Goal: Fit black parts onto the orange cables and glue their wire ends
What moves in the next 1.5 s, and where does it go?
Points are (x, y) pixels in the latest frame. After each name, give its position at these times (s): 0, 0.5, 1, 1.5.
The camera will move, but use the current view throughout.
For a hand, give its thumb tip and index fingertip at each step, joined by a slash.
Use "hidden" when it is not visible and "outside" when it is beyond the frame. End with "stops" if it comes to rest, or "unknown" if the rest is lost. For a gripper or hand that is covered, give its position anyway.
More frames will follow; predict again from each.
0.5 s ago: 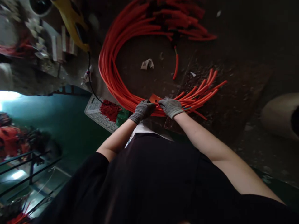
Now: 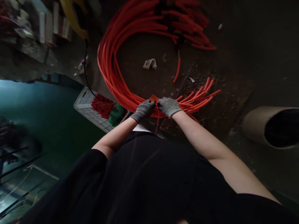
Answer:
orange tag with red tie: (154, 100) (154, 100) (155, 101) (168, 100)
left hand: (153, 108)/(153, 106) (154, 110)/(155, 107) (156, 105)/(154, 110) (160, 116)/(161, 115)
right hand: (158, 107)/(157, 104) (160, 105)/(158, 105) (159, 107)/(158, 106) (200, 89)/(192, 90)

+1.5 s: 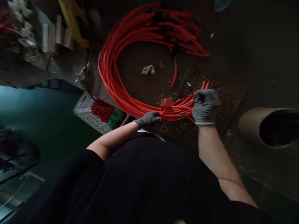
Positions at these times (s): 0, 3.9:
coiled bundle of orange cables: (121, 97) (126, 83)
left hand: (160, 119)/(161, 118) (167, 115)/(168, 108)
right hand: (196, 93)/(189, 94) (179, 115)/(173, 116)

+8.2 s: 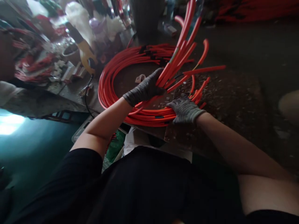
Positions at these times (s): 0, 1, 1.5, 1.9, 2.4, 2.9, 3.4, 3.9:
coiled bundle of orange cables: (133, 112) (125, 111) (125, 109) stops
left hand: (168, 86)/(166, 73) (152, 113)/(158, 104) (150, 122)/(148, 119) (155, 116)/(150, 115) (161, 115)/(162, 114) (156, 108)/(154, 107) (153, 105)/(153, 104) (157, 107)/(155, 105)
right hand: (169, 122)/(168, 105) (180, 101)/(182, 95) (168, 117)/(169, 116) (196, 122)/(191, 117) (174, 116)/(175, 114) (172, 119)/(171, 112) (175, 117)/(171, 116) (174, 114)/(173, 109)

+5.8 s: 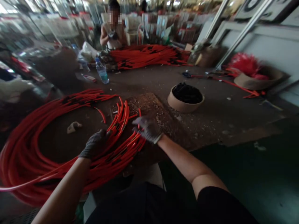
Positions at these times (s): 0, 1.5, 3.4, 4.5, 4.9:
round cardboard tub of black parts: (186, 98) (165, 109) stops
handful of black sleeves: hidden hidden (149, 106) (119, 126) (114, 131)
single orange cable: hidden (57, 172) (64, 163) (58, 161) (55, 157)
right hand: (137, 127)/(136, 122) (146, 102)/(150, 98) (142, 93)/(147, 98) (110, 114)/(116, 119) (105, 121)/(110, 123)

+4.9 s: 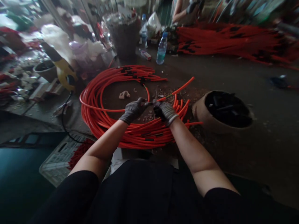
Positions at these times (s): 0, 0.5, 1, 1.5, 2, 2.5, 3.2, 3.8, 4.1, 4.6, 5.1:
handful of black sleeves: (159, 111) (192, 112) (201, 103) (178, 104) (185, 106) (191, 108) (207, 108) (178, 110) (174, 112) (165, 116) hidden
single orange cable: hidden hidden (133, 126) (116, 121) (118, 116) (122, 116) (122, 116) (122, 116) (122, 116) (122, 116) hidden
single orange cable: hidden hidden hidden hidden hidden hidden (149, 123) (138, 128) (136, 127) (134, 123) (124, 112)
left hand: (145, 103)/(142, 100) (164, 117)/(160, 117) (169, 116)/(169, 114) (137, 116)/(136, 113) (156, 102)/(150, 91) (171, 112)/(168, 106) (175, 116)/(178, 113) (157, 122)/(161, 114) (156, 120)/(157, 118) (144, 119)/(142, 116) (140, 103)/(140, 100)
right hand: (155, 99)/(159, 103) (190, 104)/(192, 101) (202, 87)/(200, 90) (179, 87)/(179, 94) unknown

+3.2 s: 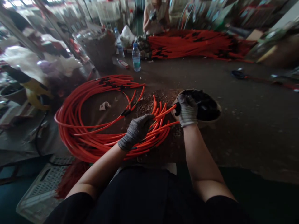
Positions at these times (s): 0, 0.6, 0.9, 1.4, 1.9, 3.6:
handful of black sleeves: (178, 108) (153, 114) (148, 117) (141, 123) hidden (158, 114)
single orange cable: (128, 132) (119, 140) (116, 139) (115, 135) (103, 125) hidden
left hand: (151, 121)/(154, 118) (138, 129)/(141, 120) (136, 128)/(138, 125) (125, 129)/(124, 126) (118, 114)/(119, 110) (130, 118)/(128, 113)
right hand: (179, 93)/(181, 102) (147, 104)/(152, 107) (140, 109)/(147, 110) (135, 110)/(140, 116) unknown

